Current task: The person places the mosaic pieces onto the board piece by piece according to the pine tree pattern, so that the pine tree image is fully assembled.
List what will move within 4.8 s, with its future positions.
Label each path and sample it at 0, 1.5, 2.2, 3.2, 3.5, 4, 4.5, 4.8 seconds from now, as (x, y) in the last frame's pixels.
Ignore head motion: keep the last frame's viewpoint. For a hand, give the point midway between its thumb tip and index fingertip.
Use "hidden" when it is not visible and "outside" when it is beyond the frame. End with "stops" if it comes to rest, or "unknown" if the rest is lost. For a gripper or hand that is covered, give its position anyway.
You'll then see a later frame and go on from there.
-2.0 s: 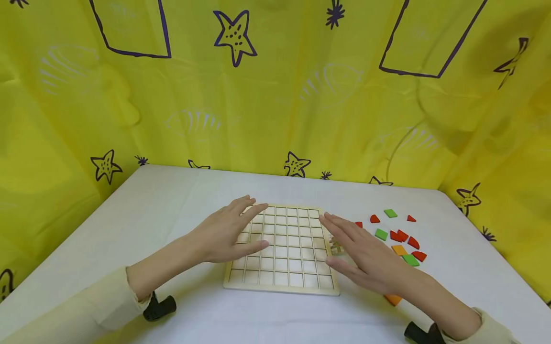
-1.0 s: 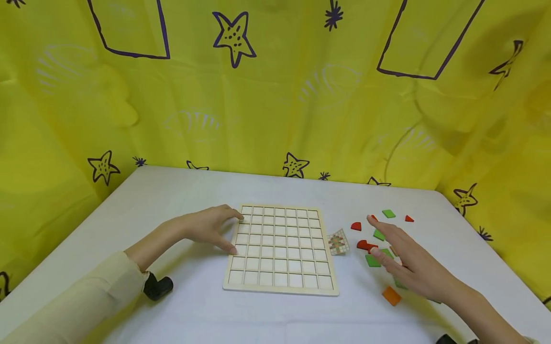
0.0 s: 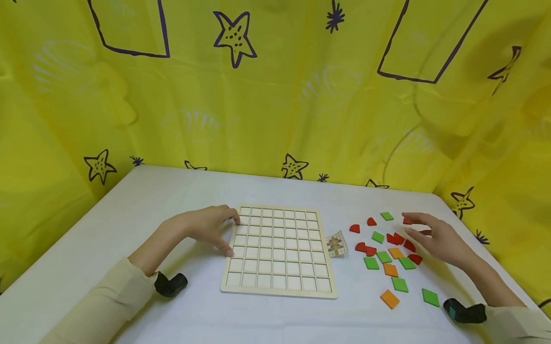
red triangle mosaic piece: (406, 221) (404, 222) (404, 223) (389, 214) (376, 212) (357, 210) (336, 210) (324, 211)
right hand: (409, 225) (408, 222) (407, 224) (395, 217) (382, 216) (362, 215) (343, 214) (330, 214)

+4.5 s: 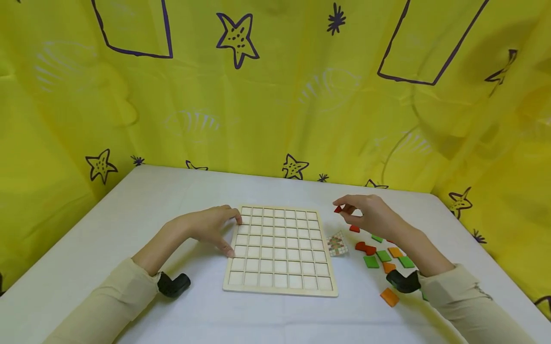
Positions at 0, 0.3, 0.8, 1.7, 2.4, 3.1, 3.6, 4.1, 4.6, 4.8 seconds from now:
red triangle mosaic piece: (337, 209) (326, 210) (305, 209) (283, 210) (278, 213) stops
right hand: (343, 213) (331, 213) (309, 213) (286, 212) (281, 215) (289, 211) (302, 214) (321, 216) (347, 220) (356, 222)

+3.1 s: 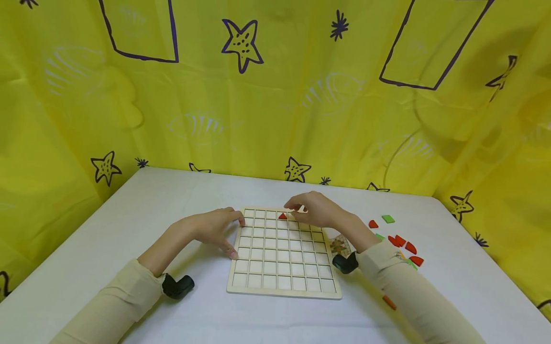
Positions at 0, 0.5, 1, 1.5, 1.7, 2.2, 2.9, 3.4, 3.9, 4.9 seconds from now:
green square mosaic piece: (379, 240) (379, 240) (379, 240) (379, 240) (379, 240) (379, 240) (379, 240) (379, 238) (378, 237) (364, 227)
right hand: (292, 213) (305, 216) (323, 218) (350, 222) (358, 224) (374, 229) (382, 240) (382, 240) (381, 239) (369, 231)

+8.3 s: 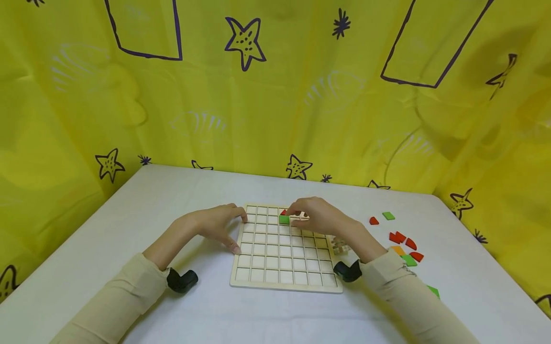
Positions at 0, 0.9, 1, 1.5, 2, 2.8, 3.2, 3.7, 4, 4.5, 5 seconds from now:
red quarter-circle mosaic piece: (394, 238) (394, 238) (394, 238) (394, 238) (394, 238) (394, 238) (391, 235) (390, 234) (380, 230) (360, 222) (340, 216)
right hand: (292, 222) (339, 224) (343, 225) (360, 229) (385, 233) (396, 242) (393, 240) (390, 240) (383, 235) (365, 227) (344, 221)

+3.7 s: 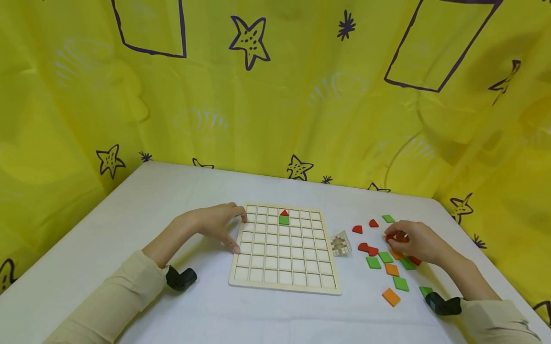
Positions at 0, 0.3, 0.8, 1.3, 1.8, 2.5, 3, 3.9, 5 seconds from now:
red quarter-circle mosaic piece: (390, 237) (380, 232) (361, 223) (341, 218) (324, 216) (304, 217) (298, 220) stops
right hand: (390, 243) (383, 237) (365, 229) (345, 222) (328, 220) (305, 222) (299, 225) (309, 220) (353, 225)

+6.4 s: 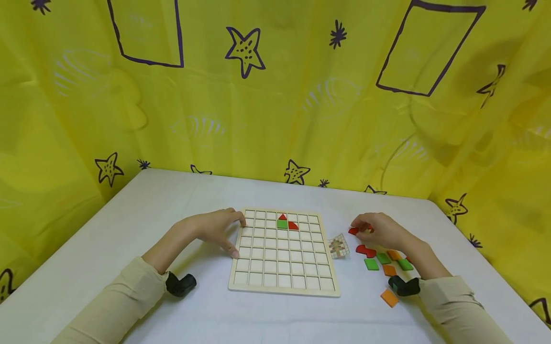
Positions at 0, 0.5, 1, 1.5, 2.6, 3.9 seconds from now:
red quarter-circle mosaic piece: (354, 230) (351, 227) (339, 220) (320, 218) (284, 222) (271, 225)
right hand: (358, 234) (357, 231) (346, 225) (326, 223) (289, 226) (276, 229)

